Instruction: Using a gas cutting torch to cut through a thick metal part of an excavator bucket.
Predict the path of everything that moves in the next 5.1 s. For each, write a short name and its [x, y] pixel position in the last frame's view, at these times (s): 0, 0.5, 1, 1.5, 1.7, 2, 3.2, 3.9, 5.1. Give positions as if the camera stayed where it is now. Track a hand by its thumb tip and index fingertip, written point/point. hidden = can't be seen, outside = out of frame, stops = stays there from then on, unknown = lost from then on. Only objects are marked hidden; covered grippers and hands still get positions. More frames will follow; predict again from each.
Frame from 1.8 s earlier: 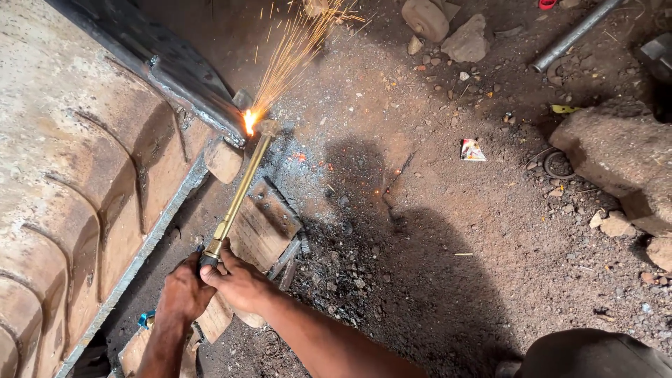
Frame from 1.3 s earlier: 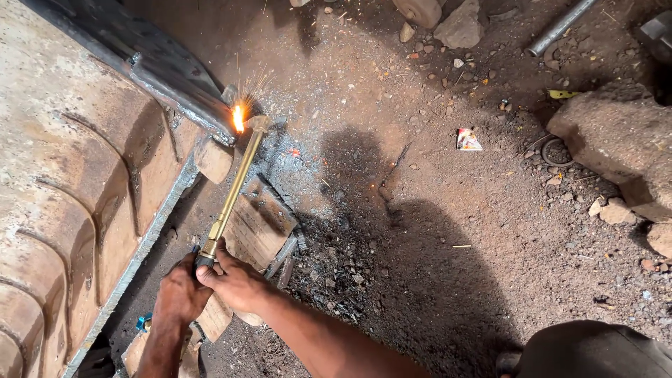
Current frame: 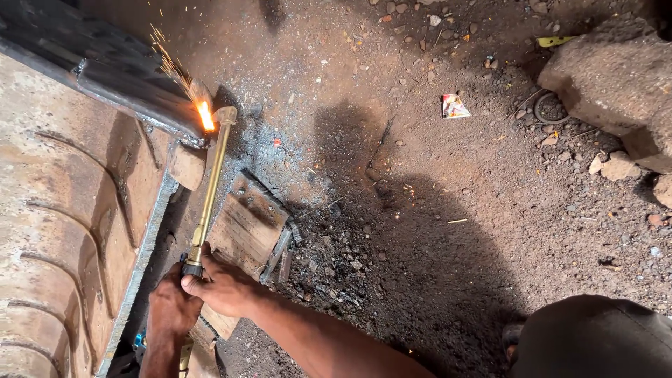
left hand: [196, 292]/[186, 263] [193, 290]/[182, 265] [188, 292]/[173, 264] [186, 286]/[170, 261] stops
right hand: [183, 280]/[208, 250] [181, 281]/[206, 251] [179, 280]/[203, 247] [178, 276]/[202, 244] [177, 277]/[202, 245] [178, 275]/[199, 243] [174, 275]/[201, 244] [176, 274]/[200, 244] [174, 269]/[202, 242]

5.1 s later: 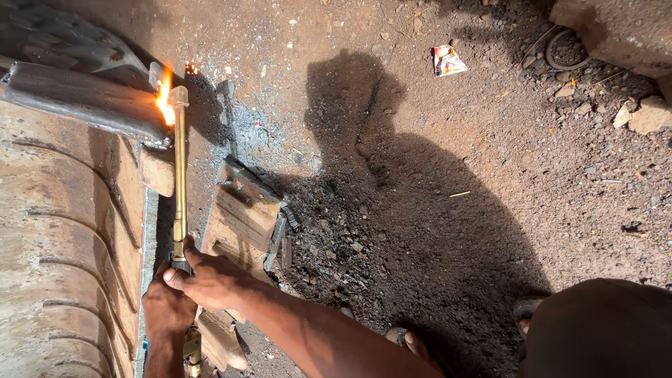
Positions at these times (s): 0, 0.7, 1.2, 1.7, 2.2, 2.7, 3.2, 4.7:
brass gas cutting torch: [180, 227] [181, 230] [179, 232] [176, 238] [181, 242] [199, 230] [209, 241] [213, 232]
left hand: [186, 286]/[165, 261] [185, 285]/[165, 261] [182, 292]/[161, 264] [183, 294]/[158, 270] [190, 298]/[172, 273] [211, 280]/[190, 263] [224, 298]/[203, 274] [218, 286]/[214, 273]
right hand: [164, 272]/[194, 239] [163, 276]/[194, 242] [163, 276]/[193, 246] [162, 289]/[191, 260] [160, 290]/[191, 246] [181, 271]/[203, 239] [190, 287]/[221, 256] [197, 271]/[224, 251]

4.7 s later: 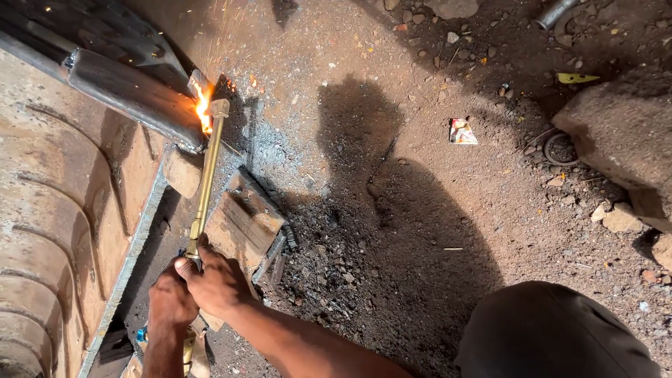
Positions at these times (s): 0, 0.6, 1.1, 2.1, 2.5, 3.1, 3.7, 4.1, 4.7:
brass gas cutting torch: [196, 228] [197, 227] [201, 223] [203, 212] [229, 169] [208, 162] [213, 161] [221, 159] [224, 184]
left hand: [190, 282]/[188, 268] [191, 279]/[190, 268] [206, 273]/[198, 259] [209, 268]/[187, 241] [199, 249]/[182, 206] [232, 211]/[196, 175] [235, 210]/[204, 174] stops
right hand: [176, 265]/[204, 248] [179, 263]/[208, 241] [182, 257]/[211, 243] [196, 246]/[198, 243] [209, 197]/[214, 188] [224, 210]/[218, 215] [264, 207]/[258, 211] [291, 217]/[285, 222] [307, 239]/[299, 245]

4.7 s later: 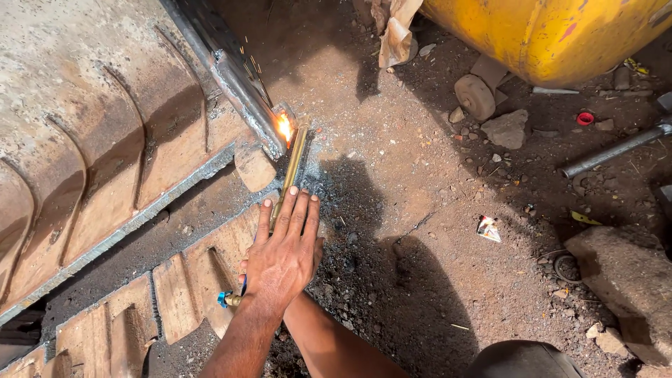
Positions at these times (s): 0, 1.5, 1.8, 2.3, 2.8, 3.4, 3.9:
brass gas cutting torch: [277, 208] [274, 210] [264, 215] [257, 221] [258, 222] [261, 218] [260, 225]
left hand: [317, 238]/[309, 197] [319, 247]/[312, 206] [321, 256]/[318, 216] [323, 261]/[319, 222] [323, 263]/[319, 226] [320, 263]/[325, 231] [328, 271]/[328, 239]
right hand: [330, 284]/[320, 288] [269, 248]/[252, 251] [258, 258]/[243, 259] [226, 278]/[224, 273] [225, 284]/[224, 272] [232, 270]/[228, 268] [231, 268]/[234, 272]

